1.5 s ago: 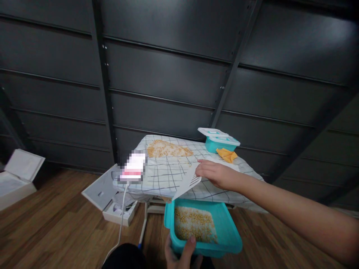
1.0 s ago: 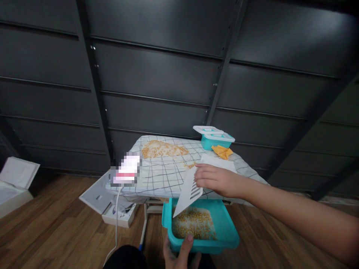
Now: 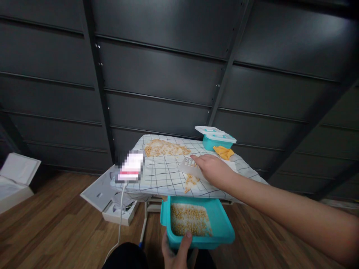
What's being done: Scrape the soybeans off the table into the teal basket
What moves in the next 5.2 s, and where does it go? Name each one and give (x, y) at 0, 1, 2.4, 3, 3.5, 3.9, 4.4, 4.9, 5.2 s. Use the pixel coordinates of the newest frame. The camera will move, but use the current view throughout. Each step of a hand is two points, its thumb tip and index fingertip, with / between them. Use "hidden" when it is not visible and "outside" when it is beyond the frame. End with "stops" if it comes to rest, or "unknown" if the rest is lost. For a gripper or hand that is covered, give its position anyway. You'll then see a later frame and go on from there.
white slotted scraper: (190, 167) (189, 178) (189, 187) (201, 168) (199, 172) (195, 173) (191, 178) (189, 172) (179, 168)
small pile of soybeans and grains: (191, 182) (189, 188) (198, 186) (198, 186) (198, 184) (196, 186) (194, 191) (187, 186) (187, 186)
left hand: (183, 229)/(170, 227) (181, 231)/(169, 228) (182, 231)/(169, 227) (190, 233)/(177, 230) stops
right hand: (201, 164)/(190, 156) (201, 179)/(190, 171) (204, 184)/(192, 183) (218, 168)/(205, 163) (212, 172)/(201, 164) (208, 177)/(196, 167) (201, 181)/(191, 170) (200, 171)/(192, 161) (192, 166)/(181, 161)

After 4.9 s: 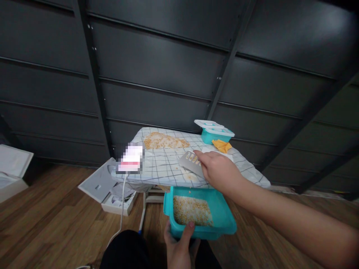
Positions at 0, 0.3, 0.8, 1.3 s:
white slotted scraper: (191, 163) (181, 159) (182, 169) (193, 183)
small pile of soybeans and grains: (189, 176) (189, 176) (188, 178) (194, 160)
right hand: (202, 162)/(193, 152) (193, 157)/(183, 152) (195, 168)/(184, 165) (210, 184)/(199, 180)

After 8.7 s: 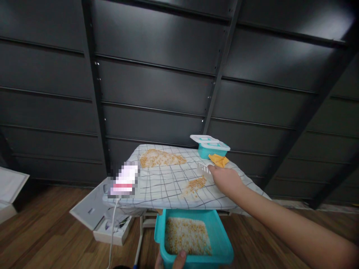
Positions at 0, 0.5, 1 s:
white slotted scraper: (205, 173) (195, 173) (188, 176)
right hand: (217, 173)/(212, 170) (203, 174)/(201, 175) (195, 176)/(196, 179)

